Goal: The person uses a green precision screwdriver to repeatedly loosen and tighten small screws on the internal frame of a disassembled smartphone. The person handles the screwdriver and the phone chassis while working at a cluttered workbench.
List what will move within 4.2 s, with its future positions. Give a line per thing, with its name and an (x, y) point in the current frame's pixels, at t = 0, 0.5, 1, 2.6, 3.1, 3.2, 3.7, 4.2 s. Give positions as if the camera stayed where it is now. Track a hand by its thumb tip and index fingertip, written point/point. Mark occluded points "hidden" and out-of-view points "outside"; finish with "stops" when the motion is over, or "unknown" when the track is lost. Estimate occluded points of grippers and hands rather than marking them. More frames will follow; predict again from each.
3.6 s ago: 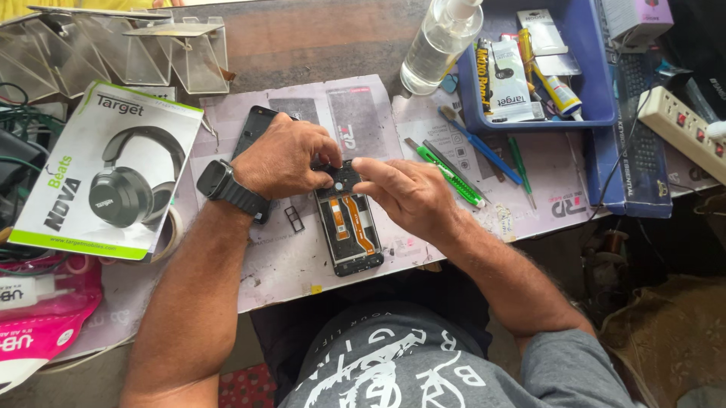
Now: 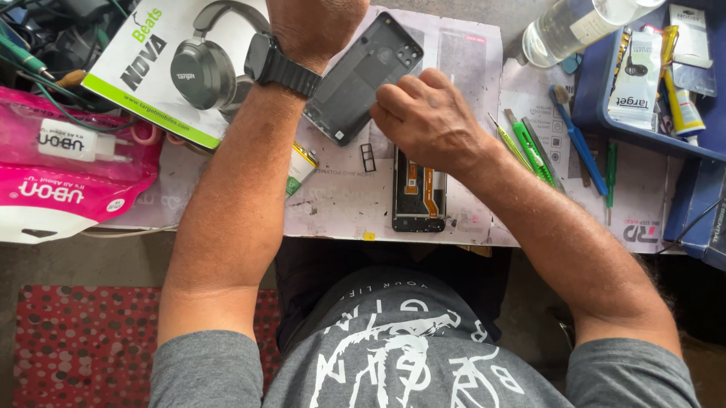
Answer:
green precision screwdriver: (512, 146) (512, 146) (495, 132) (372, 46) (440, 48) (466, 60) (491, 61) (491, 67)
right hand: (384, 120)/(382, 114) (500, 138)/(506, 131) (508, 149)/(515, 135) (362, 48)/(373, 13) (436, 45)/(464, 13) (476, 48)/(509, 16) (522, 53)/(555, 21) (527, 62)/(567, 30)

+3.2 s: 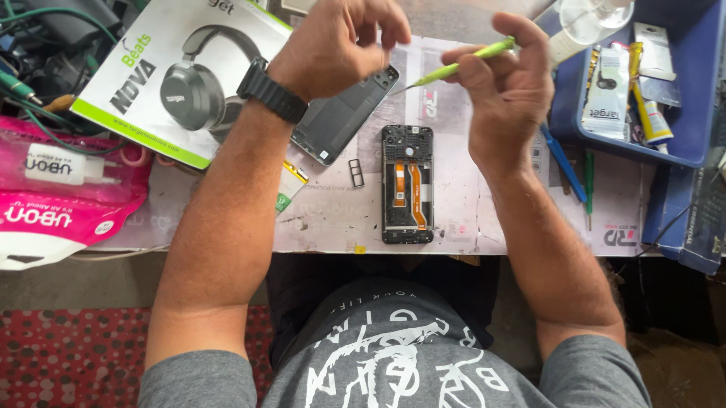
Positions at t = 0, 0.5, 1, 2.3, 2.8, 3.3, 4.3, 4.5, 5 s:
green precision screwdriver: (456, 68) (506, 65) (546, 65) (553, 84) (555, 84) (589, 84) (560, 82) (561, 84) (555, 85)
left hand: (388, 54)/(399, 48) (426, 100)/(425, 85) (436, 85)/(430, 81) (434, 87)/(425, 82) (435, 80)/(412, 86) (446, 100)/(430, 95) (448, 110)/(433, 104) stops
right hand: (466, 56)/(495, 26) (509, 60)/(539, 30) (514, 69)/(550, 38) (527, 92)/(564, 70) (521, 94)/(562, 64) (533, 98)/(578, 65) (520, 103)/(556, 86) stops

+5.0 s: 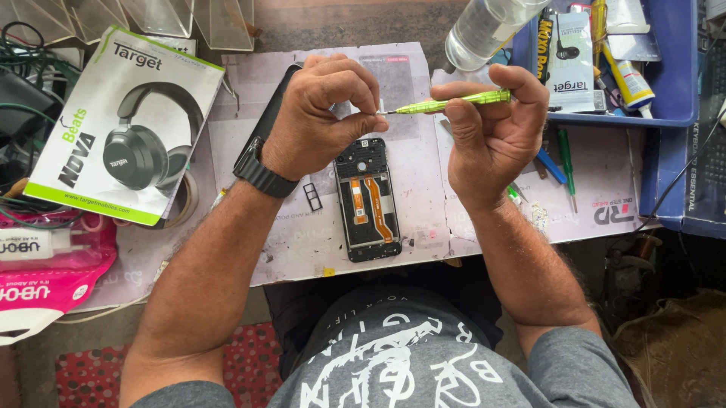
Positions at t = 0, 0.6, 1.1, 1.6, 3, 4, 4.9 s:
green precision screwdriver: (448, 104) (447, 104) (446, 101) (442, 136) (390, 163) (396, 157) (383, 166)
left hand: (390, 127)/(368, 122) (391, 122)/(367, 122) (385, 133)/(368, 107) (359, 138)/(363, 126) (349, 148)/(357, 125) (344, 150)/(354, 127) (341, 151)/(354, 127)
right hand: (457, 106)/(495, 80) (454, 106)/(491, 81) (455, 102)/(491, 79) (447, 134)/(477, 100) (389, 169)/(396, 135) (401, 165)/(411, 127) (372, 185)/(379, 149)

